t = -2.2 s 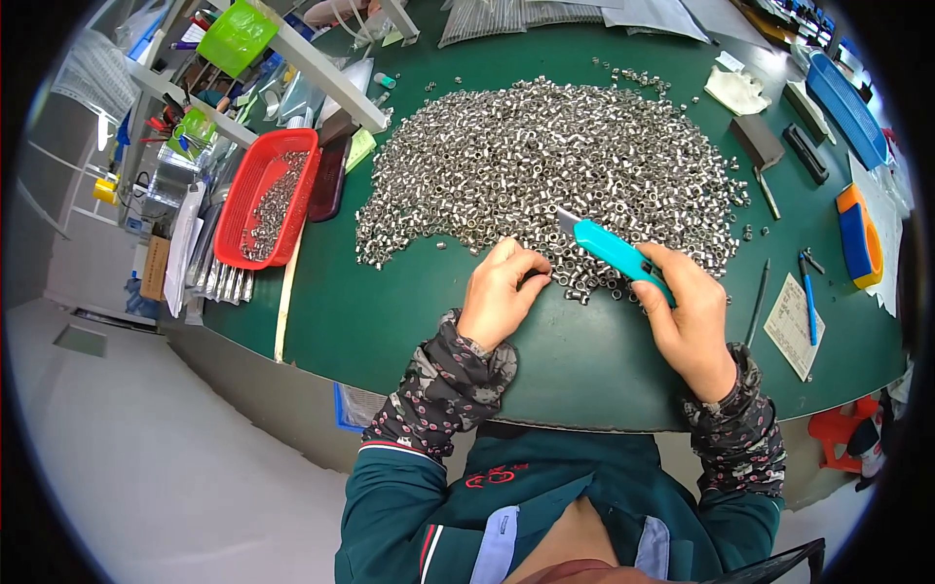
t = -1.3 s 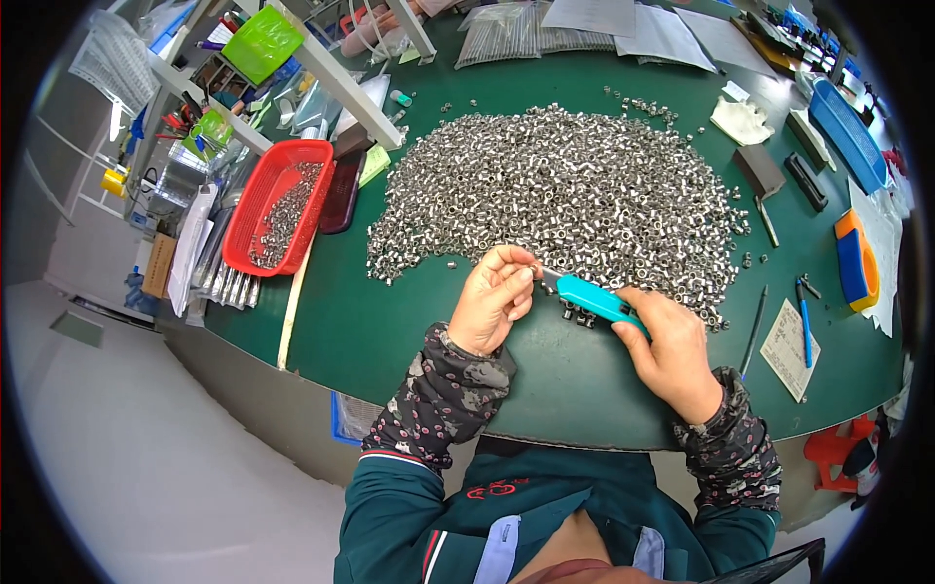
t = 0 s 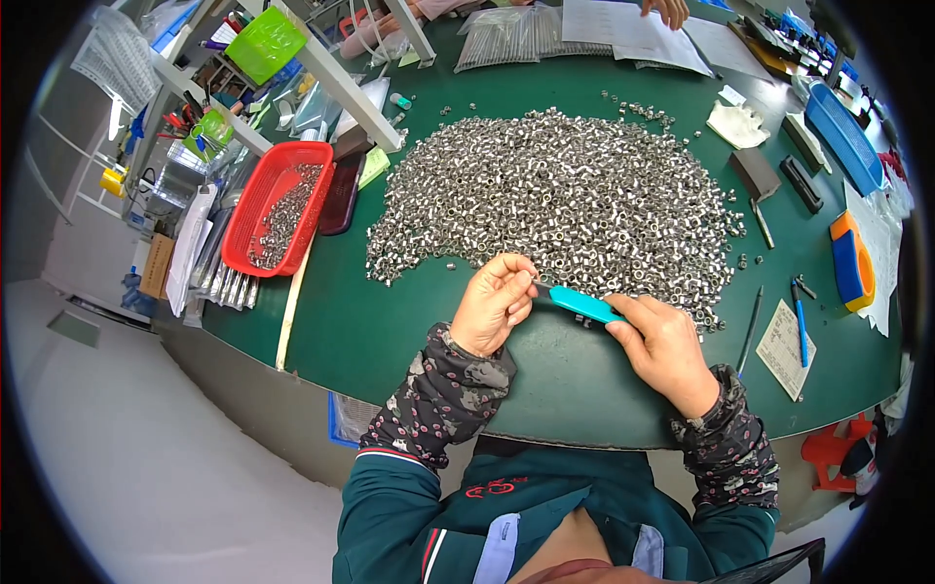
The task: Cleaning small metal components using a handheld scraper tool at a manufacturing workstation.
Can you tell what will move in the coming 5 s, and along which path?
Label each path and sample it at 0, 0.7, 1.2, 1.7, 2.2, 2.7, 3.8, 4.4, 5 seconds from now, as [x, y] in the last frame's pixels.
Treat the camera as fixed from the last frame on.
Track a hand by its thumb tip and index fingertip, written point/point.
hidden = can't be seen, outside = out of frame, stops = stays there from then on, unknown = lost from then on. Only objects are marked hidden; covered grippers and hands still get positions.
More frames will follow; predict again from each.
left hand: [524, 272]/[529, 269] [521, 272]/[529, 270] [521, 271]/[530, 271] [522, 269]/[529, 268] [524, 270]/[532, 272] [524, 268]/[532, 275] [524, 267]/[531, 280] [523, 266]/[526, 289] [522, 266]/[528, 293]

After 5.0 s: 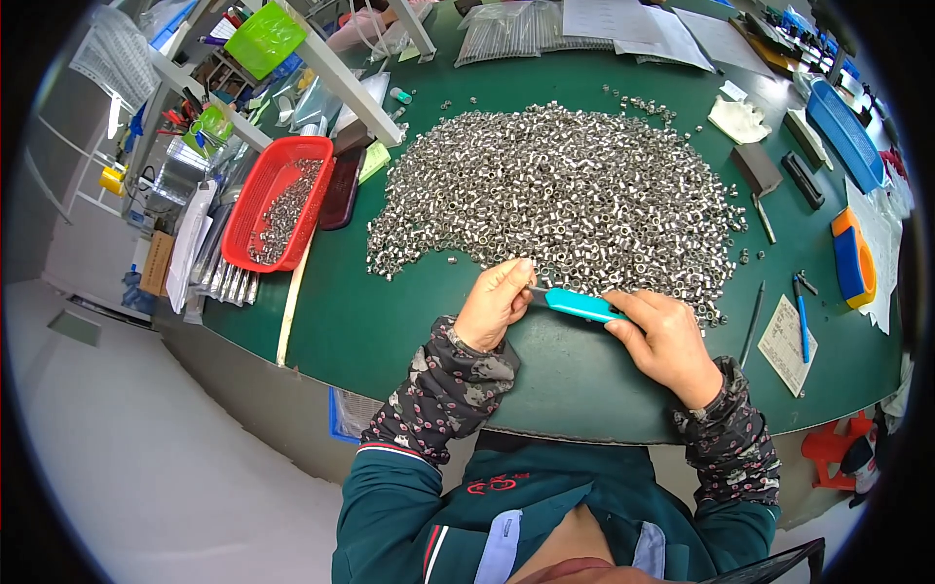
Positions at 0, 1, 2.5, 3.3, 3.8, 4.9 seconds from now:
teal utility knife: [583, 305] [589, 313] [591, 299] [590, 298] [597, 291] [588, 310]
small metal ring: [530, 285] [532, 310] [537, 277] [535, 281] [533, 275] [525, 262]
left hand: [523, 260]/[530, 287] [541, 287]/[527, 314] [524, 269]/[527, 264] [523, 274]/[531, 271] [519, 265]/[527, 267] [512, 258]/[528, 254]
right hand: [611, 327]/[612, 300] [627, 331]/[622, 293] [619, 323]/[621, 293] [621, 319]/[620, 289] [628, 316]/[629, 282] [620, 335]/[620, 300]

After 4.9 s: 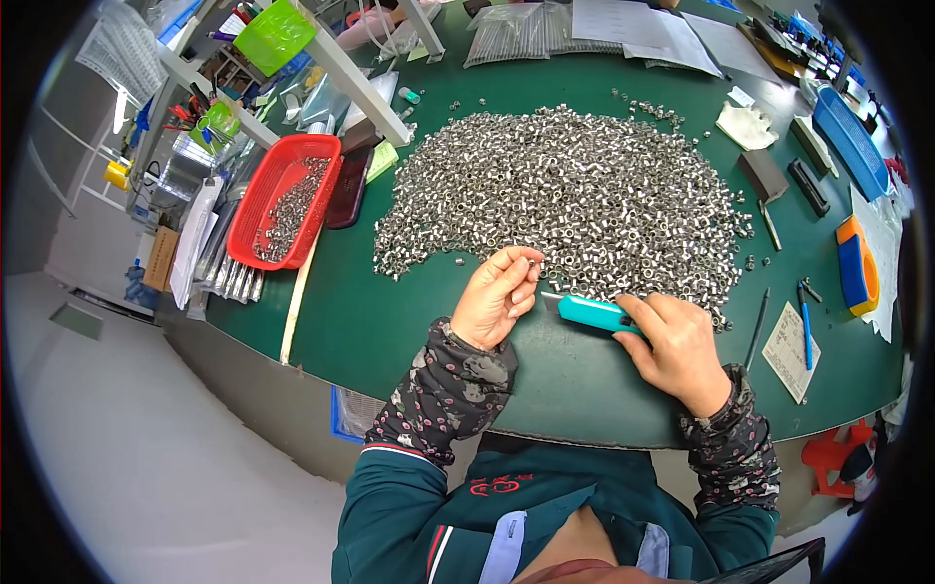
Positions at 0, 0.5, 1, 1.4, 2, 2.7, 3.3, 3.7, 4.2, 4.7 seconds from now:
teal utility knife: [596, 314] [599, 310] [599, 304] [599, 304] [597, 306] [597, 301] [597, 306] [610, 288] [595, 305] [607, 290]
small metal ring: [533, 264] [535, 267] [540, 272] [542, 272] [544, 275] [544, 276] [546, 279] [542, 272] stops
left hand: [521, 260]/[536, 257] [523, 261]/[540, 259] [528, 266]/[540, 263] [532, 269]/[545, 264] [534, 273]/[546, 268] [536, 274]/[538, 271] [537, 274]/[539, 270] [530, 266]/[533, 267] stops
right hand: [627, 339]/[628, 305] [627, 336]/[629, 303] [625, 333]/[630, 299] [626, 333]/[631, 299] [624, 332]/[624, 301] [625, 327]/[630, 295] [623, 332]/[623, 308] [630, 322]/[636, 287] [622, 332]/[621, 303] [630, 321]/[633, 289]

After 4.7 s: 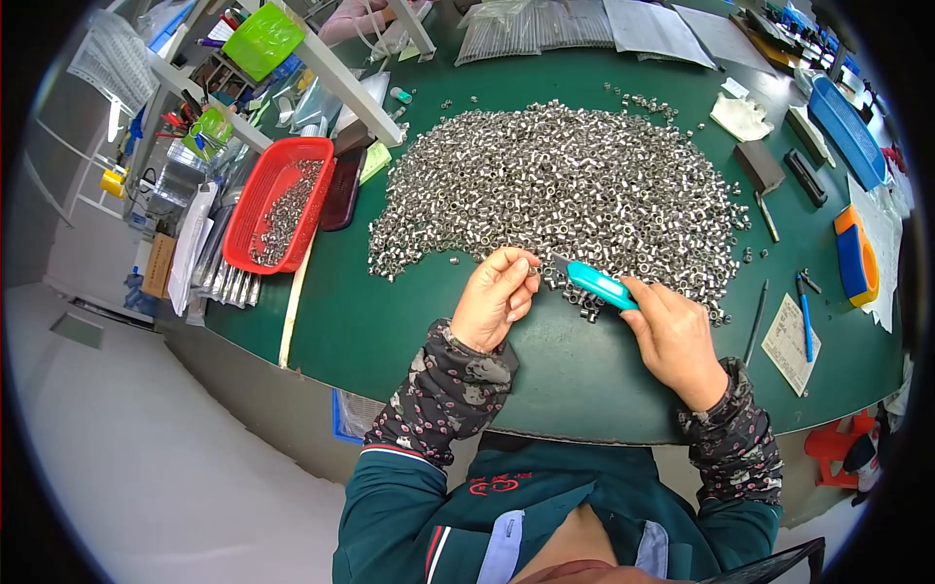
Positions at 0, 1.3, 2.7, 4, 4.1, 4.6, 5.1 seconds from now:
left hand: [521, 261]/[533, 263] [512, 257]/[528, 265] [550, 292]/[544, 283] [533, 273]/[538, 263] stops

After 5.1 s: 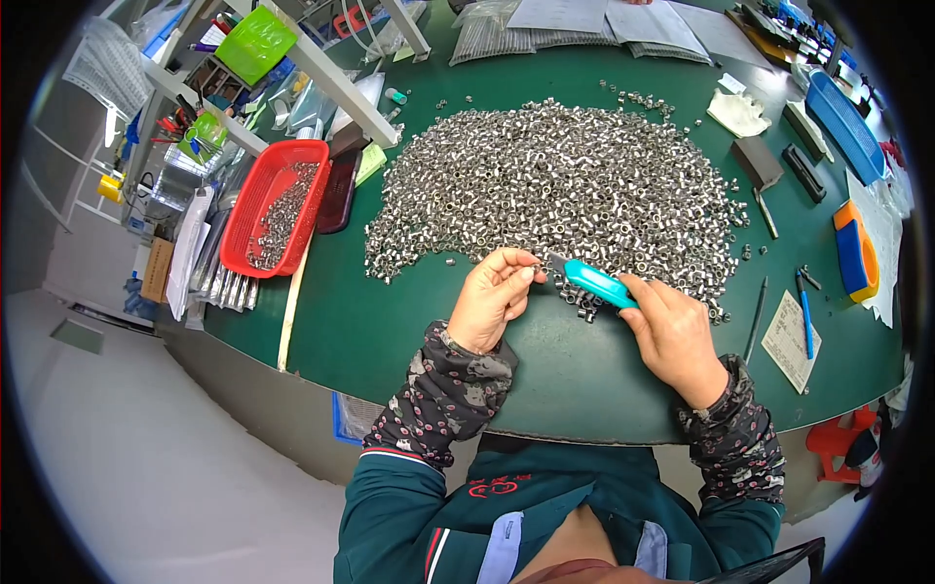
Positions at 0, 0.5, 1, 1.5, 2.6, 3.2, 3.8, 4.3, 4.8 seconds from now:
teal utility knife: [600, 285] [592, 295] [598, 291] [594, 294] [589, 299] [589, 299] [594, 305] stops
small metal ring: [538, 269] [537, 269] [535, 269] [533, 266] [536, 276] [535, 279] [540, 296] [549, 305] [539, 279]
left hand: [527, 271]/[534, 259] [525, 268]/[537, 259] [524, 267]/[537, 264] [524, 266]/[538, 257] [525, 268]/[535, 270] [525, 265]/[534, 277] [535, 283]/[538, 297] [542, 293]/[545, 306] [531, 275]/[535, 269]
right hand: [625, 315]/[627, 284] [619, 323]/[621, 294] [622, 319]/[624, 290] [623, 320]/[620, 291] [616, 324]/[615, 291] [620, 325]/[617, 286] [629, 323]/[625, 286] [647, 308]/[630, 282] [623, 321]/[626, 292]

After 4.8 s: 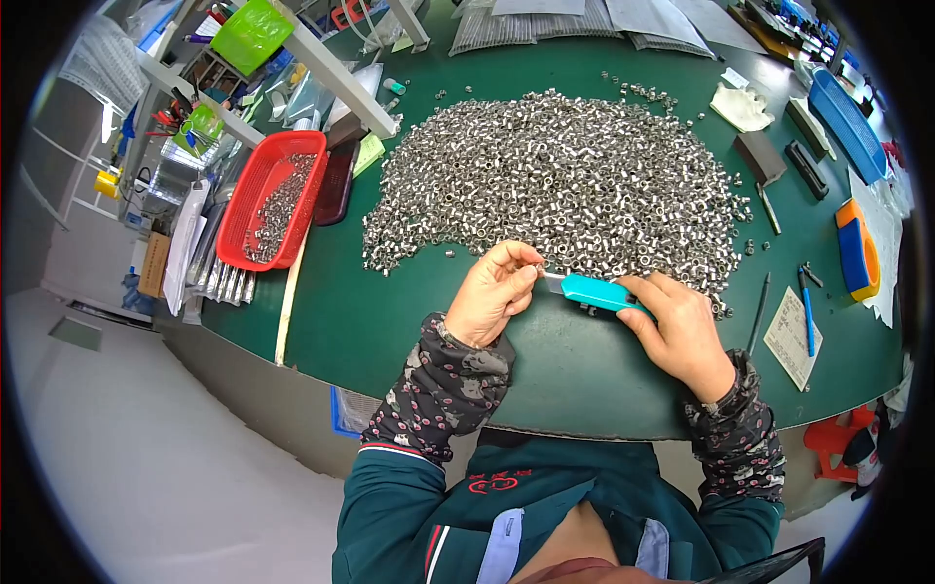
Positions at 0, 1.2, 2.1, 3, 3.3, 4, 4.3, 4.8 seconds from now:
teal utility knife: [600, 293] [599, 290] [589, 317] [602, 295] [596, 297] stops
right hand: [626, 314]/[629, 285] [628, 311]/[630, 276] [622, 337]/[625, 307] [626, 319]/[633, 291] [622, 319]/[626, 296] [616, 320]/[622, 299] [618, 317]/[624, 295] [622, 316]/[630, 291]

